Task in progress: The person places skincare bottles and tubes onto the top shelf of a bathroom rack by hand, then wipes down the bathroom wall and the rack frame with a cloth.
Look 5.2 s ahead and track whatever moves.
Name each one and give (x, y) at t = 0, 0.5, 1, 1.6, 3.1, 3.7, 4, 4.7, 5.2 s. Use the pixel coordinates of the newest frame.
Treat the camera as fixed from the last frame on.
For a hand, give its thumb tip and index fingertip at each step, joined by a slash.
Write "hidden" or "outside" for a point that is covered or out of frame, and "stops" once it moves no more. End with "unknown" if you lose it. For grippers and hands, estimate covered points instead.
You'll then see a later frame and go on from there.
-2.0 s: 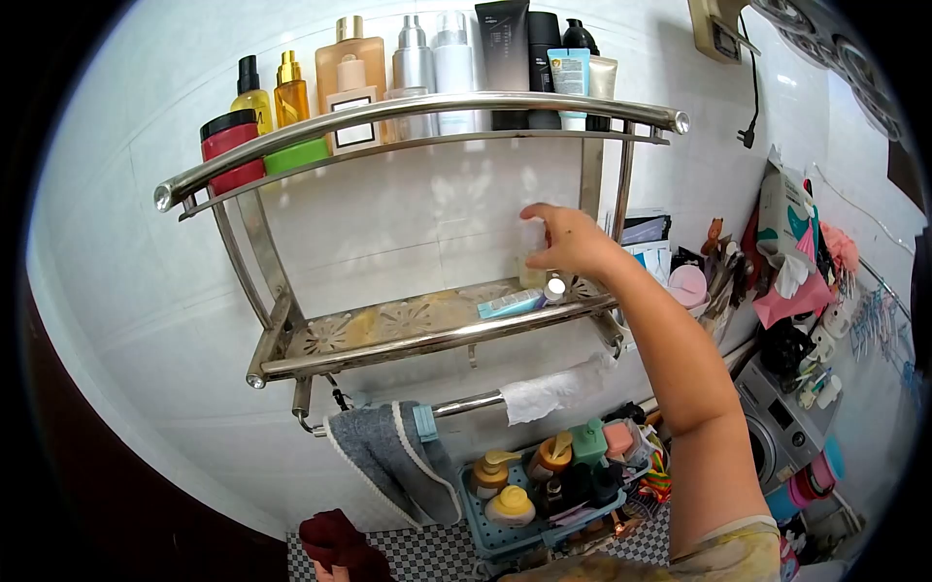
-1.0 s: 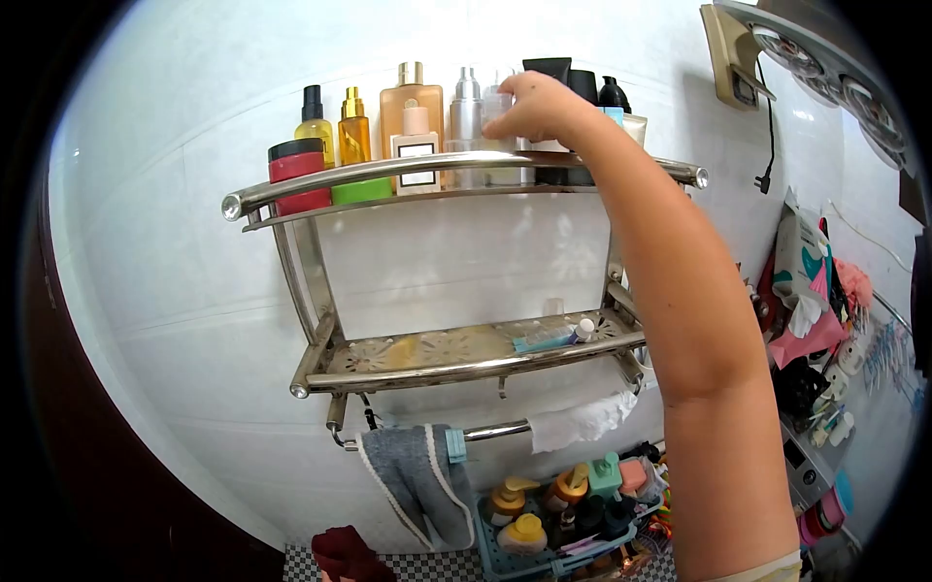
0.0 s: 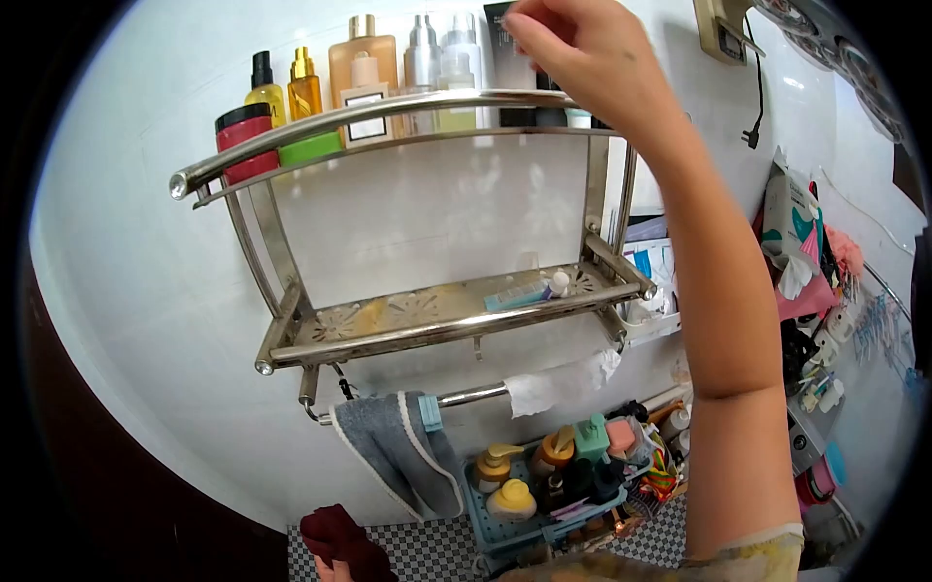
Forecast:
small purple tube with white cap: (556, 285) (553, 286) (539, 272) (528, 279) (499, 307) (552, 285) (701, 1) (520, 23) (520, 24)
light blue tube with white cap: (517, 297) (517, 297) (517, 297) (517, 297) (451, 308) (505, 335) (596, 33) (498, 84) (499, 85)
maroon cloth: (344, 544) (350, 541) (350, 541) (350, 532) (509, 398) (519, 428) (511, 437) (426, 518) (428, 516)
left hand: (329, 544)/(324, 529) (334, 548)/(340, 528) (347, 545)/(328, 526) (347, 543)/(328, 525) (475, 337)/(482, 320) (513, 376)/(517, 357) (478, 390)/(476, 334) (380, 490)/(379, 460) (378, 488)/(383, 462)
right hand: (513, 37)/(516, 27) (562, 292)/(557, 280) (556, 272)/(547, 259) (552, 295)/(534, 271) (515, 322)/(508, 292) (518, 328)/(506, 301) outside/(637, 22) (523, 55)/(519, 66) (516, 55)/(519, 68)

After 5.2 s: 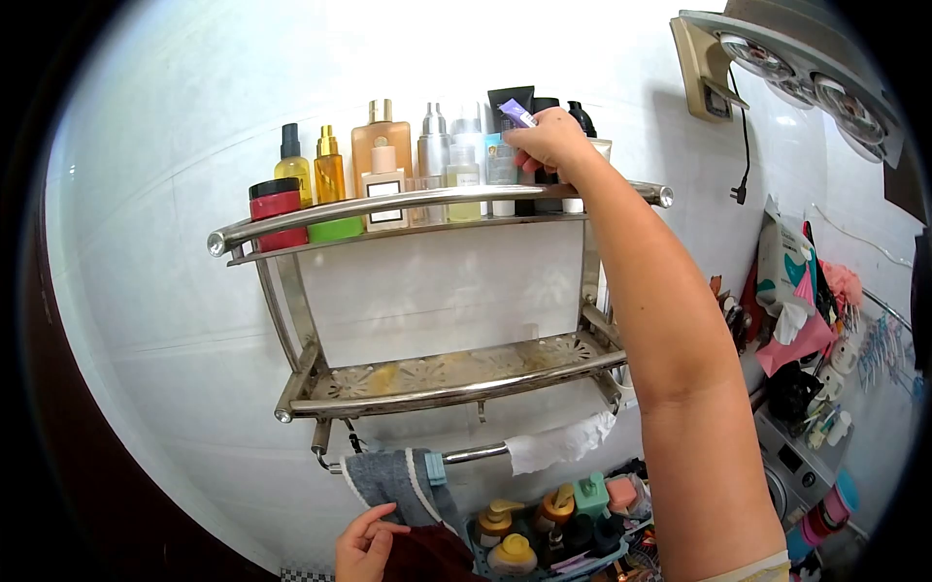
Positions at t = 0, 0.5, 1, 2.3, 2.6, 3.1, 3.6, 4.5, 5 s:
small purple tube with white cap: (518, 115) (550, 122) (539, 165) (526, 184) stops
white plastic packet: hidden hidden hidden (657, 362) (646, 363) (691, 292) (611, 122) (632, 122) (669, 136)
right hand: (515, 144)/(518, 157) (541, 107)/(544, 128) (536, 162)/(543, 161) (704, 304)/(704, 276) (648, 377)/(646, 339) (702, 293)/(710, 270) (607, 108)/(615, 78) (630, 106)/(655, 87) (673, 112)/(665, 112)

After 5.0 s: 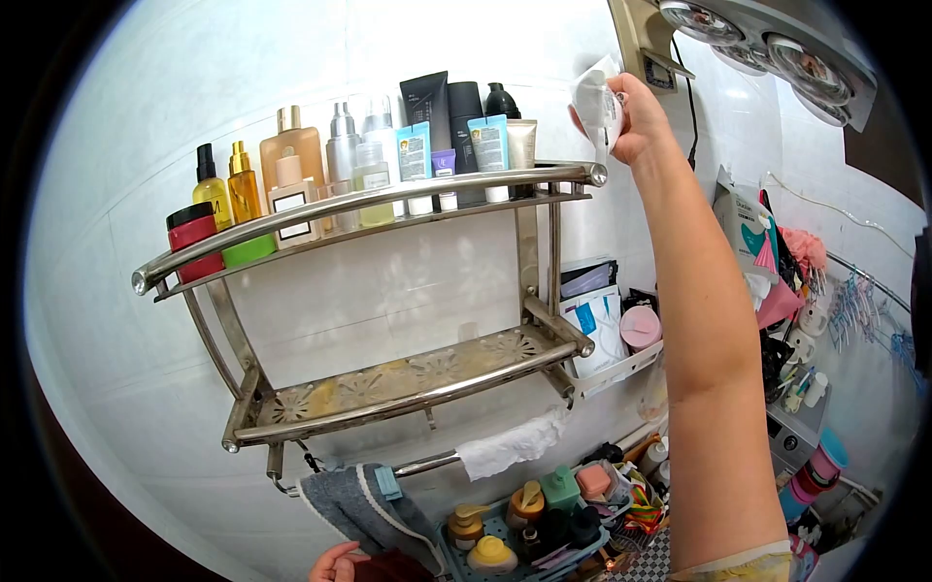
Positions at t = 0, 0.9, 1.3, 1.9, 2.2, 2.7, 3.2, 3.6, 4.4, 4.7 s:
light blue tube with white cap: (491, 156) (491, 156) (486, 155) (461, 159) stops
beige tube with black cap: (521, 156) (521, 156) (521, 156) (521, 156) (521, 156) (511, 150) (491, 159) stops
white plastic packet: (597, 108) (545, 140) (538, 138) (522, 138) (561, 130) (558, 134) (537, 141) (538, 142) (551, 126) (538, 127)
right hand: (603, 82)/(595, 83) (513, 110)/(504, 108) (506, 113)/(501, 107) (482, 122)/(488, 113) (522, 106)/(520, 100) (523, 119)/(525, 112) (500, 124)/(508, 119) (496, 117)/(506, 116) (540, 98)/(547, 94) (527, 105)/(532, 93)

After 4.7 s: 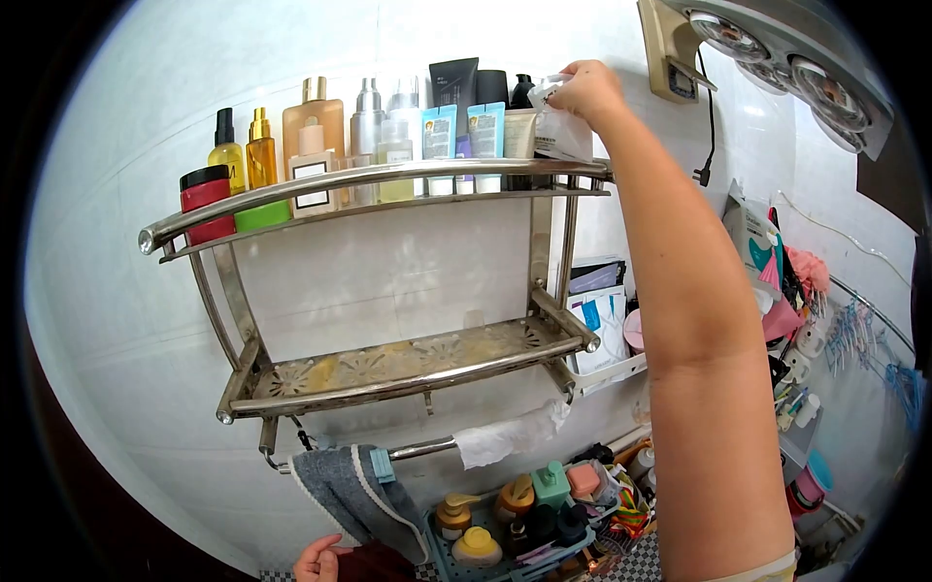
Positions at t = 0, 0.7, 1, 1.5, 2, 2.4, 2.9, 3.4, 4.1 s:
white plastic packet: (562, 122) (557, 149) (557, 152) (557, 145) (556, 148) (556, 152) (556, 179) stops
right hand: (554, 100)/(559, 88) (539, 132)/(552, 122) (544, 125)/(559, 102) (548, 143)/(558, 110) (547, 138)/(556, 107) (556, 142)/(556, 125) (555, 120)/(554, 113) (507, 127)/(525, 112) (502, 125)/(524, 122)

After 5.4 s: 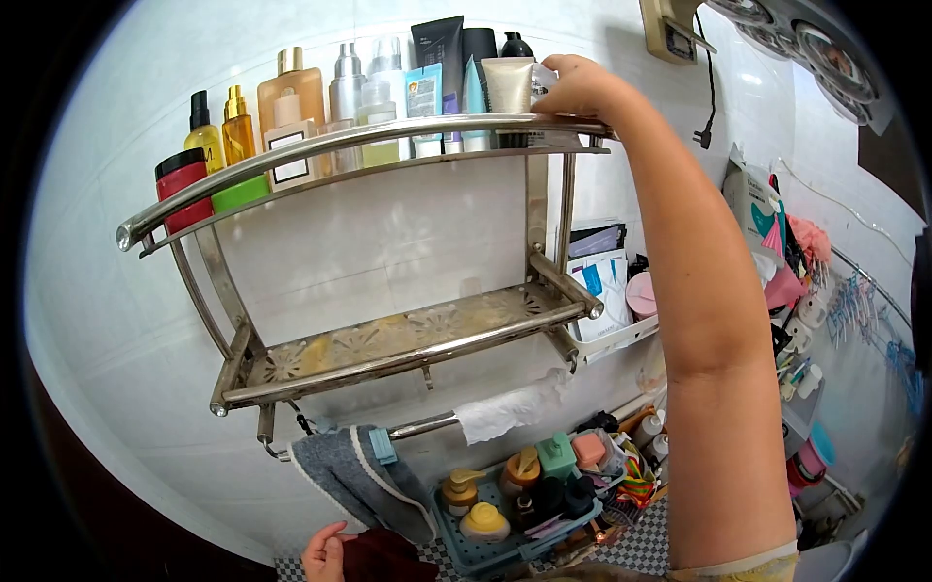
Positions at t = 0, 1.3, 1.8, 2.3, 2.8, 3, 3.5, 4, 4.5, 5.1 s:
maroon cloth: (384, 557) (387, 565) (387, 562) (463, 498) (526, 475) (522, 473) (535, 480) (671, 346) (597, 186) (580, 184)
left hand: (332, 537)/(340, 525) (334, 544)/(339, 530) (331, 534)/(341, 524) (420, 495)/(422, 467) (489, 502)/(485, 453) (466, 468)/(476, 445) (484, 448)/(493, 434) (267, 427)/(246, 392) (238, 398)/(203, 379) (228, 396)/(197, 379)
right hand: (537, 115)/(544, 74) (512, 98)/(515, 65) (638, 175)/(624, 159) (518, 547)/(495, 476) (569, 450)/(552, 426) (587, 430)/(551, 420) (568, 470)/(526, 458) (700, 361)/(671, 321) (575, 185)/(595, 174) (551, 197)/(590, 184)

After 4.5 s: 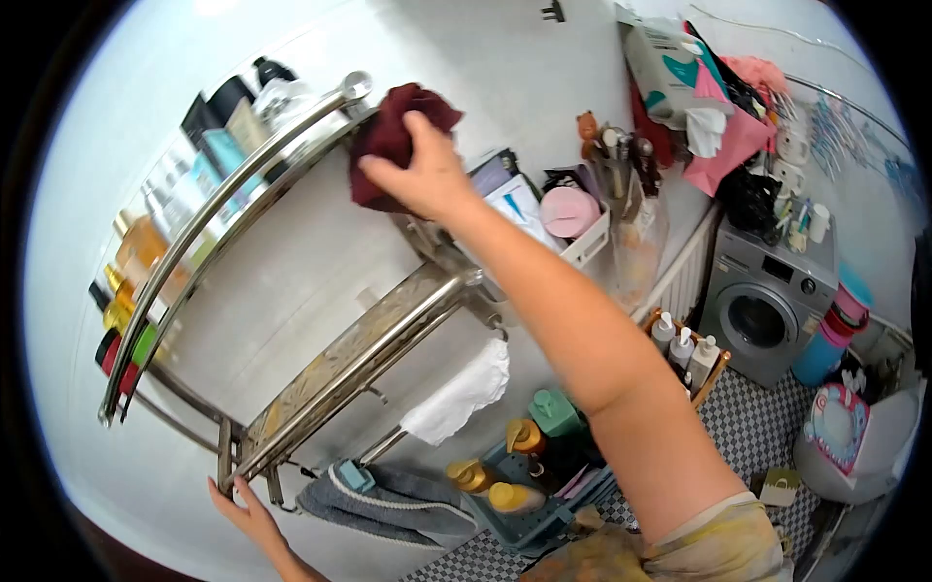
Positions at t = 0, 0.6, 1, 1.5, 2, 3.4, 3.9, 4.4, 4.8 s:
maroon cloth: (400, 145) (392, 151) (403, 168) (423, 204) (409, 196) (438, 161) (431, 221) (405, 150) (397, 162)
right hand: (366, 165)/(399, 132) (366, 185)/(404, 143) (380, 200)/(412, 160) (410, 237)/(432, 191) (384, 212)/(412, 170) (421, 151)/(428, 115) (429, 218)/(420, 192) (391, 131)/(388, 110) (382, 143)/(382, 124)

